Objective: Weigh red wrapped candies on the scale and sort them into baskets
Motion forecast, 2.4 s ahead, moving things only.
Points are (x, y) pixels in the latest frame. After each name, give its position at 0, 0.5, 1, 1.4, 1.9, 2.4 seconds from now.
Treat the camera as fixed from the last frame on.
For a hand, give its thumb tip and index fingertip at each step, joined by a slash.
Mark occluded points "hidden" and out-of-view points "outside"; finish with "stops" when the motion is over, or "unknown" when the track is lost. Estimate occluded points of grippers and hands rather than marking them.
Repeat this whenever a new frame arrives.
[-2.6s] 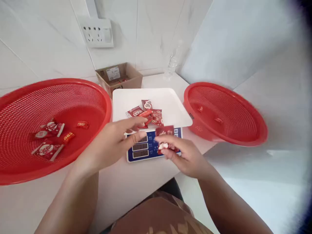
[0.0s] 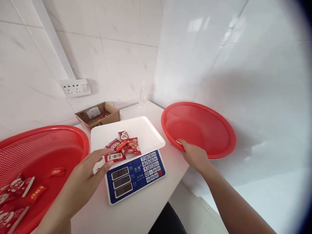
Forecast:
red plastic basket: (198, 130) (198, 137) stops
left hand: (112, 160)/(112, 150) (113, 163)/(117, 152) (111, 161)/(118, 154) (112, 158)/(114, 148) (115, 158)/(118, 149) (113, 147)/(117, 142)
right hand: (186, 149)/(179, 141) (167, 148)/(162, 140) (124, 155)/(118, 147) (123, 149)/(121, 139) (131, 148)/(127, 139) (165, 161)/(160, 157)

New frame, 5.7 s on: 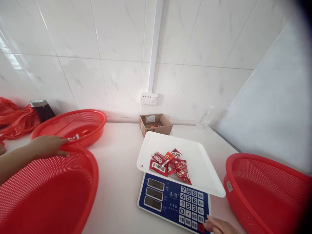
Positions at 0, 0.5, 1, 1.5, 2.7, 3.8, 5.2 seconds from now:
red plastic basket: (46, 192) (76, 167) (96, 150) stops
bunch of red wrapped candies: (170, 166) (170, 166) (170, 166) (173, 164) (176, 162) (169, 159) hidden

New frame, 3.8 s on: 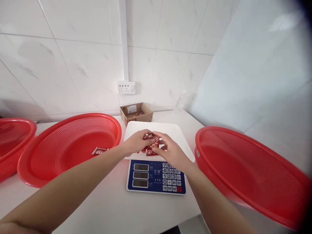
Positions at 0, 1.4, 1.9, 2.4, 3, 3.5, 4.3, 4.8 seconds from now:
red plastic basket: (253, 172) (253, 172) (253, 168) (267, 147) (191, 109) (181, 98) (251, 179) (250, 177)
bunch of red wrapped candies: (152, 144) hidden (96, 151) stops
right hand: (154, 147)/(151, 132) (194, 175)/(186, 169) (262, 196)/(258, 200) (307, 180)/outside (199, 144)/(197, 146) (204, 150)/(205, 159) (258, 197)/(249, 198) (174, 163)/(173, 156)

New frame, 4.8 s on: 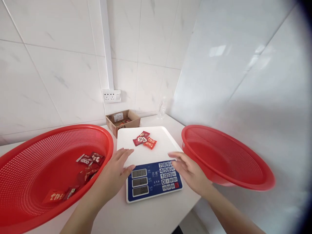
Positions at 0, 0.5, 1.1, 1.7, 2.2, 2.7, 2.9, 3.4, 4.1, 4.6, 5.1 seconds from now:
dark red candy with white label: (140, 140) (138, 143) (145, 151) (147, 154) stops
orange-red wrapped candy: (151, 142) (153, 145) (156, 149) (156, 140) (144, 143) stops
orange-red wrapped candy: hidden hidden (155, 156) (155, 157) (155, 157) (155, 157) (155, 157) (155, 158) (163, 153) (158, 152) (159, 153)
right hand: (172, 160)/(168, 155) (136, 144)/(135, 140) (158, 151)/(152, 146) (159, 142)/(154, 137) (145, 142)/(142, 143) (149, 142)/(145, 141) (155, 150)/(151, 147) (160, 161)/(160, 160) (167, 154)/(169, 155) (161, 156)/(163, 156) (160, 152)/(161, 155)

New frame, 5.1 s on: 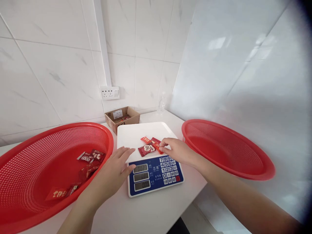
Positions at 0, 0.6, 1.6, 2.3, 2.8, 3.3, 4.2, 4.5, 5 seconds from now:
orange-red wrapped candy: (146, 140) hidden (146, 138) (140, 141) (140, 138) (143, 147) stops
orange-red wrapped candy: (159, 148) hidden hidden hidden hidden hidden (157, 139) stops
right hand: (160, 147)/(162, 149) (139, 156)/(136, 150) (147, 146)/(144, 138) (139, 148)/(139, 144) (141, 141)/(139, 139) (149, 152)/(141, 149) (205, 149)/(195, 139) (208, 141)/(204, 135) (210, 154)/(199, 138)

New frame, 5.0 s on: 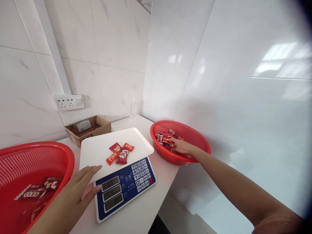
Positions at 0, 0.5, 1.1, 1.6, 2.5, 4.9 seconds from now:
pink and white wrapped candy: hidden hidden (177, 141) (165, 132) (126, 152) (126, 152)
right hand: (174, 150)/(166, 138) (172, 145)/(168, 135) (179, 133)/(177, 133) (169, 123)/(170, 123) (158, 163)/(157, 157) (157, 167)/(158, 162)

